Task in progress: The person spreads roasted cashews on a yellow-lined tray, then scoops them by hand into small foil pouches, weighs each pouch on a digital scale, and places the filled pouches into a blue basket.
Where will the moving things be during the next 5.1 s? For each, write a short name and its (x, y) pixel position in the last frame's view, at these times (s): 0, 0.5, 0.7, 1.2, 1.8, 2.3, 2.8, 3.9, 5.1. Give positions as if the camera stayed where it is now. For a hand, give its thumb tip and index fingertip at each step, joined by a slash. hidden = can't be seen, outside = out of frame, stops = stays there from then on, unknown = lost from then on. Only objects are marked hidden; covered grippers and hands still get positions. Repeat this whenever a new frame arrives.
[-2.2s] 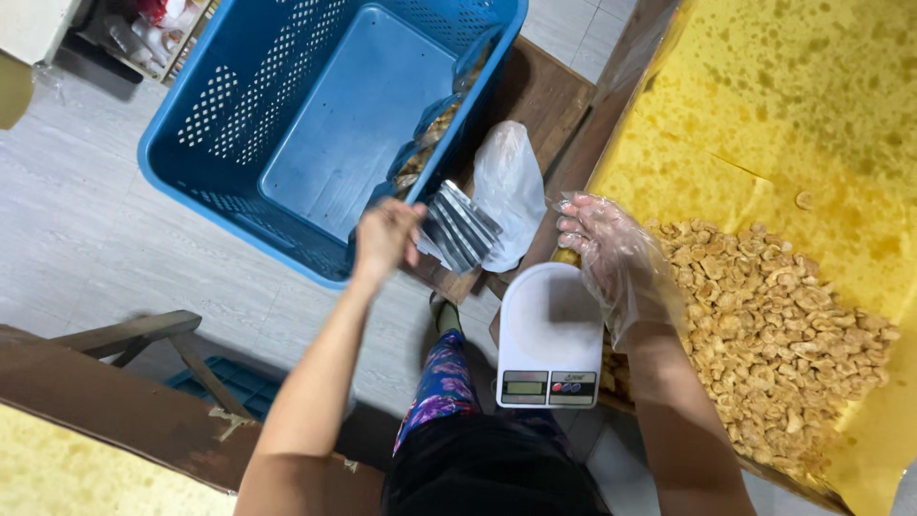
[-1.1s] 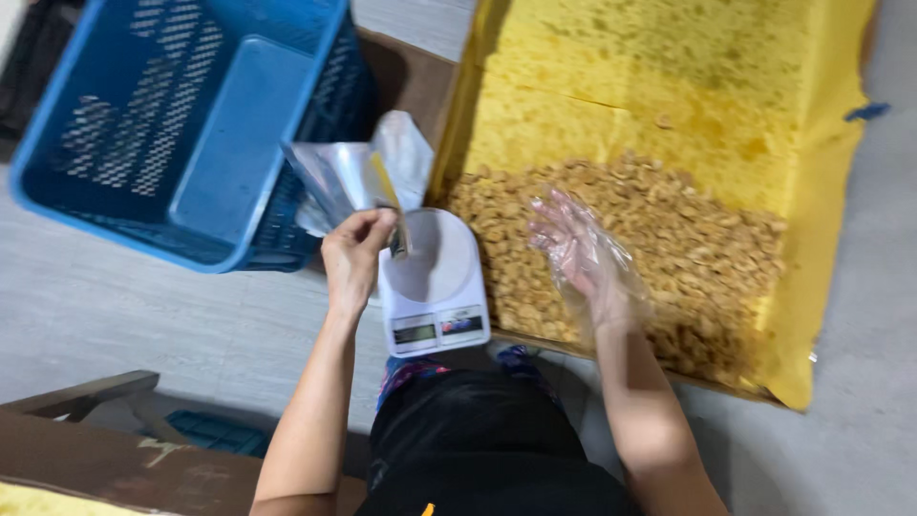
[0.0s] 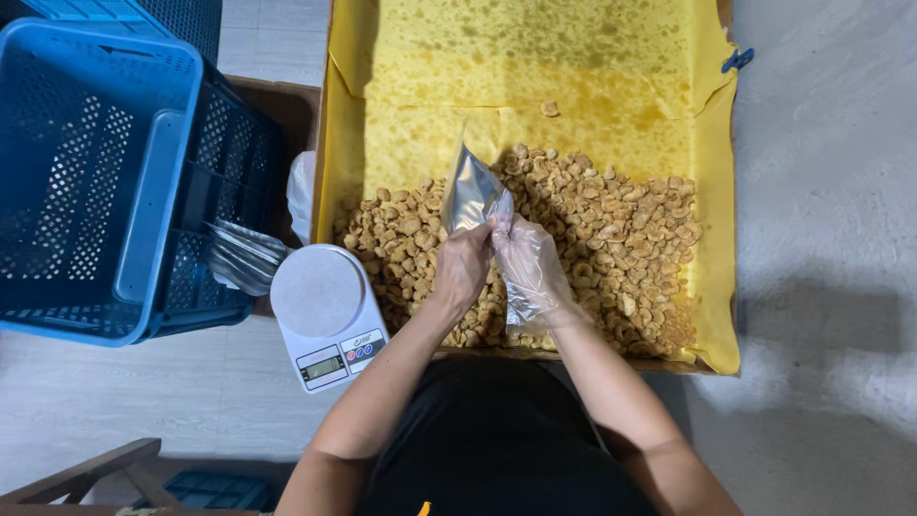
silver foil pouch: (473, 193) (457, 205) (466, 196) (472, 239) (482, 225) (486, 229) (512, 237) (334, 199) (485, 228)
left hand: (476, 233)/(491, 219) (459, 241)/(470, 193) (447, 236)/(436, 178) (401, 214)/(386, 189) (417, 197)/(410, 189) (434, 200)/(415, 199) (417, 198)/(423, 221) (308, 229)/(320, 178) (477, 255)/(473, 203)
right hand: (494, 223)/(491, 236) (490, 205)/(502, 200) (483, 214)/(478, 226) (560, 214)/(510, 214) (537, 246)/(530, 238) (519, 250)/(516, 259) (580, 243)/(570, 233) (416, 284)/(402, 238) (553, 196)/(554, 155)

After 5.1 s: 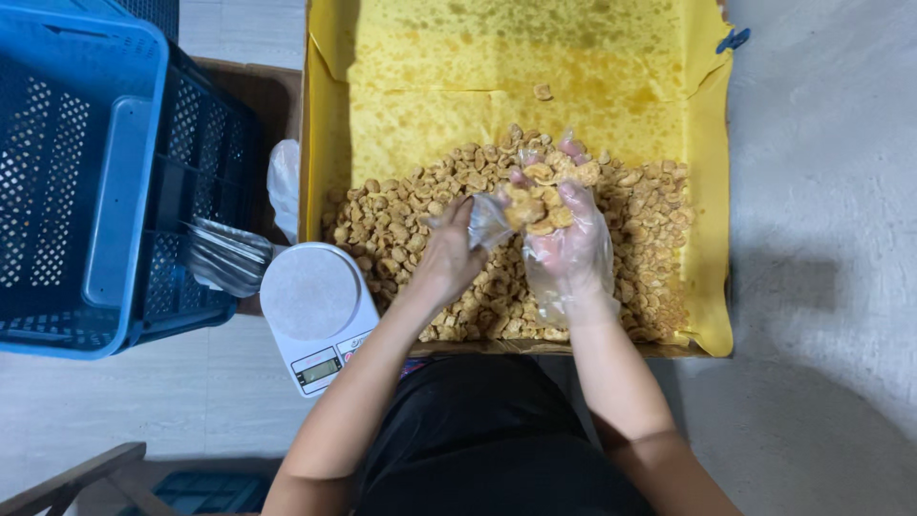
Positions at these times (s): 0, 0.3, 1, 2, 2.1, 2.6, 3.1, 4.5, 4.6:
silver foil pouch: (484, 222) (507, 223) (456, 205) (441, 212) (451, 211) (527, 212) (534, 212) (472, 207) (475, 212)
handful of roasted cashews: (545, 195) (541, 216) hidden hidden hidden hidden hidden hidden hidden
handful of roasted cashews: hidden hidden hidden (505, 268) (523, 250) (581, 203) (564, 224) hidden hidden
left hand: (477, 250)/(471, 196) (512, 248)/(499, 193) (447, 225)/(443, 174) (436, 242)/(429, 175) (440, 242)/(432, 179) (532, 236)/(520, 184) (531, 243)/(527, 185) (450, 237)/(460, 188) (446, 243)/(456, 191)
right hand: (560, 191)/(558, 147) (571, 180)/(565, 155) (508, 223)/(542, 181) (490, 281)/(492, 255) (515, 251)/(516, 229) (621, 202)/(610, 160) (630, 194)/(599, 186) (638, 112)/(621, 108) (606, 152)/(602, 126)

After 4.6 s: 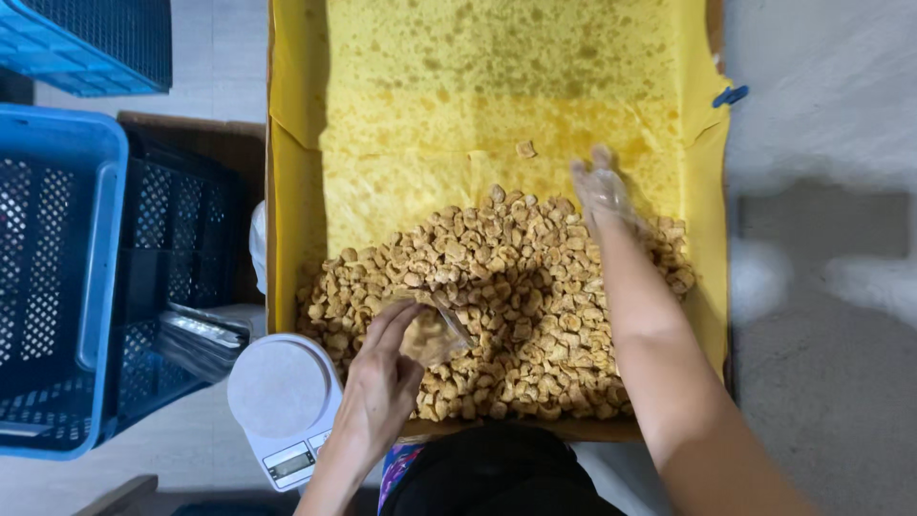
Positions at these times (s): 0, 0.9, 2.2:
silver foil pouch: (433, 331) (399, 340) (485, 345)
left hand: (402, 367)/(412, 310) (380, 380)/(379, 313) (470, 368)/(480, 321)
right hand: (589, 227)/(586, 195) (468, 339)/(457, 289) (568, 383)/(542, 316)

